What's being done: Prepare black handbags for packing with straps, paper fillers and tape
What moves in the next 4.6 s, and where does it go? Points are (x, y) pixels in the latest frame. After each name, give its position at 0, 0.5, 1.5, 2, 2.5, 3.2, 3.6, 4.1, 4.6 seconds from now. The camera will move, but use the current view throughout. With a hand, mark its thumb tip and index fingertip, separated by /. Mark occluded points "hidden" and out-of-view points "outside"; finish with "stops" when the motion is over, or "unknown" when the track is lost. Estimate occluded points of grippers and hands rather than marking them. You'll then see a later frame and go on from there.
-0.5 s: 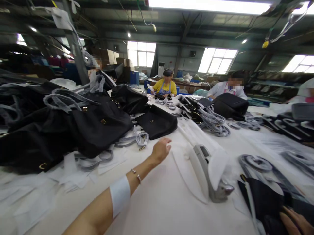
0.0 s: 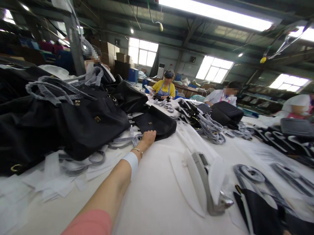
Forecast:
black handbag with gold clasp: (155, 123) (146, 199) (137, 211) (124, 207) outside outside outside outside outside
left hand: (157, 136)/(155, 135) (104, 193)/(115, 190) (100, 225)/(106, 215) unknown

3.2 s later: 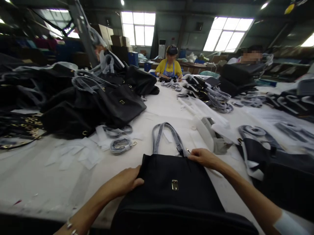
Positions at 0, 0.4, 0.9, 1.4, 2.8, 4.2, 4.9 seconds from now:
black handbag with gold clasp: (174, 195) (173, 191) (172, 188) (171, 183) (172, 189) (174, 199) (172, 196)
left hand: (144, 181)/(146, 173) (150, 150)/(146, 147) (158, 145)/(156, 140) (155, 156)/(155, 153) (153, 161)/(154, 164) (148, 153)/(145, 149) (125, 151)/(126, 145)
right hand: (189, 155)/(194, 161) (176, 140)/(179, 139) (190, 134)/(190, 137) (194, 147)/(194, 145) (191, 140)/(188, 143) (188, 145)/(193, 138) (170, 179)/(164, 163)

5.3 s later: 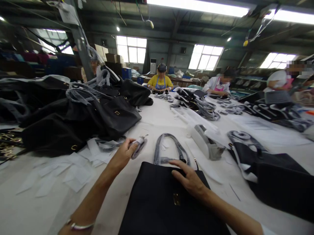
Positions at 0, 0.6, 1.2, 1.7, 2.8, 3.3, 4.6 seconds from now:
black handbag with gold clasp: (174, 201) (174, 189) (172, 186) hidden (176, 195) (173, 185) (160, 179)
coiled plastic-wrapped shoulder strap: (138, 147) (166, 156) (169, 157) hidden (166, 153) (164, 142) (165, 142)
small white wrapping paper piece: hidden hidden (160, 139) (109, 155) hidden hidden hidden
left hand: (139, 143)/(138, 142) (160, 144)/(159, 138) (152, 142)/(154, 137) unknown
right hand: (174, 171)/(170, 161) (174, 150)/(169, 149) (168, 143)/(166, 142) (113, 158)/(113, 161) (168, 150)/(166, 149) (166, 138)/(163, 132) (165, 138)/(165, 138)

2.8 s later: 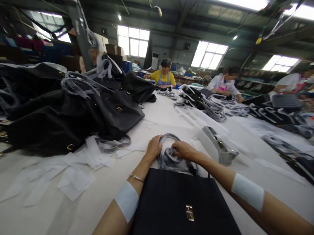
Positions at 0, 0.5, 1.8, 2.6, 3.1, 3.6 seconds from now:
black handbag with gold clasp: (184, 204) (180, 192) (165, 185) stops
coiled plastic-wrapped shoulder strap: (172, 156) (169, 143) stops
left hand: (159, 145)/(162, 136) (159, 145)/(164, 138) (122, 132)/(121, 131) (110, 137)/(106, 136) (105, 140)/(106, 135) (103, 139)/(104, 129)
right hand: (175, 153)/(172, 151) (172, 140)/(168, 133) (170, 139)/(169, 138) stops

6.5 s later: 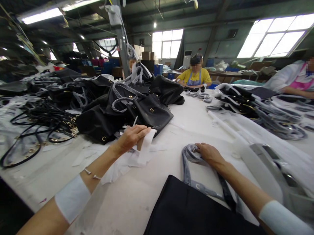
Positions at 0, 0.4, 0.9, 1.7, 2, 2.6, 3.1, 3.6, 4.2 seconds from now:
brown and white cardboard strip: (140, 142) (153, 152) (152, 147) (198, 141) (197, 141) (192, 137) (204, 136) (194, 143) (190, 141)
left hand: (143, 135)/(151, 130) (147, 147)/(154, 142) (162, 163)/(159, 159) (202, 143)/(196, 141) (197, 142)/(195, 142) (192, 146)/(192, 143) (193, 148)/(193, 145) (196, 145)/(192, 142) (193, 143)/(190, 140)
right hand: (198, 148)/(195, 148) (198, 149)/(196, 149) (198, 149)/(196, 147) (200, 148)/(196, 143) (199, 148)/(198, 141) (195, 147)/(195, 146) (211, 140)/(211, 140) (199, 151)/(196, 148) unknown

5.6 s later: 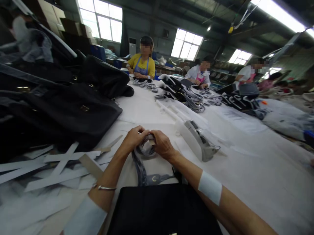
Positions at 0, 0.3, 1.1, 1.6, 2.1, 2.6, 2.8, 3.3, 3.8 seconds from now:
coiled plastic-wrapped shoulder strap: (148, 147) (145, 150) (147, 151) (148, 152) (148, 158) stops
brown and white cardboard strip: (151, 140) (151, 145) (147, 135) (149, 138) (151, 144) (153, 151) (153, 152) (150, 151) (148, 149)
left hand: (149, 131)/(146, 134) (148, 134)/(147, 142) (148, 135)/(145, 139) (150, 138)/(149, 141) (152, 144)/(151, 144) (151, 150)/(150, 149) (151, 150)/(150, 154) (149, 149)/(149, 148) (148, 151)/(149, 148)
right hand: (153, 139)/(149, 136) (153, 140)/(147, 139) (152, 145)/(147, 144) (150, 141)/(151, 141) (151, 147)/(152, 144) (152, 147)/(153, 147) (153, 146)/(152, 146) (152, 153)/(149, 149) (150, 150)/(148, 150)

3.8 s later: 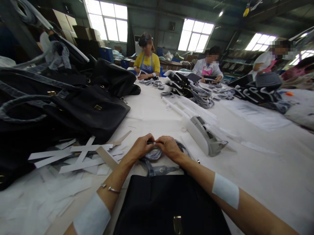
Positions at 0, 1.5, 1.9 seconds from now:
piece of clear tape: hidden (226, 149) (205, 146)
right hand: (155, 144)/(153, 144) (227, 150)/(227, 152) (205, 148)/(204, 148)

